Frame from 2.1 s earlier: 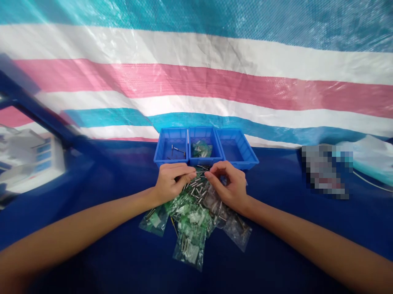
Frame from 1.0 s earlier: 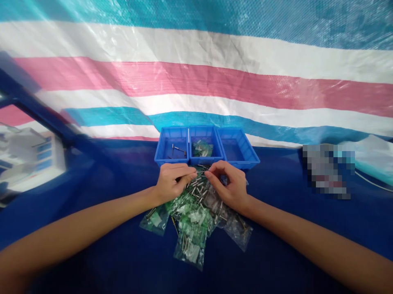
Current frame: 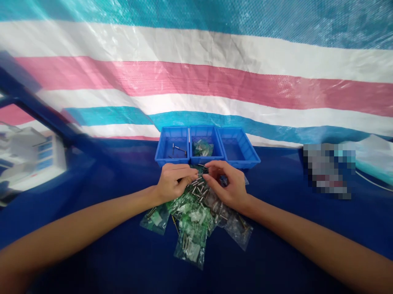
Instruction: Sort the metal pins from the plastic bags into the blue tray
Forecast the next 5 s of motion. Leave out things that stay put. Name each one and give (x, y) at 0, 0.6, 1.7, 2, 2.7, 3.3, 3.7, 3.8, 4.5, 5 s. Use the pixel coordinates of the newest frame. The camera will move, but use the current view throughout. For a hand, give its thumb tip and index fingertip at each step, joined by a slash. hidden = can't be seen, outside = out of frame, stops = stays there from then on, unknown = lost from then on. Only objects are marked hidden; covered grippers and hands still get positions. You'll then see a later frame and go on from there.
left hand: (198, 176)/(199, 179) (197, 175)/(198, 178) (198, 176)/(198, 178) (197, 176)/(197, 178) (197, 174)/(197, 177) (199, 173)/(203, 169) (194, 170)/(200, 170) (192, 169)/(199, 170) (200, 176)/(204, 171) (197, 172)/(202, 163)
right hand: (205, 177)/(205, 169) (207, 174)/(210, 177) (207, 174)/(210, 177) (207, 174)/(209, 177) (209, 173)/(208, 175) (208, 172)/(208, 177) (207, 172)/(209, 179) (208, 172)/(209, 178) (211, 172)/(206, 172) (205, 177)/(201, 174)

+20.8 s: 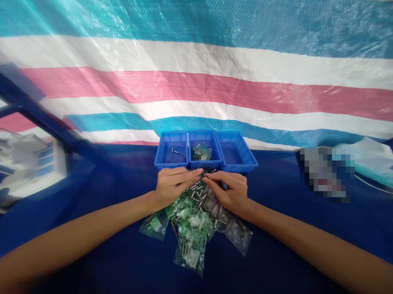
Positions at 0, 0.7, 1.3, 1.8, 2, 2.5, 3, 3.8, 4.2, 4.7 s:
left hand: (198, 178)/(204, 171) (198, 178)/(204, 171) (198, 178)/(204, 172) (199, 179)/(204, 172) (199, 179)/(205, 173) (198, 179)/(204, 172) (201, 183)/(206, 180) (198, 178)/(204, 170) stops

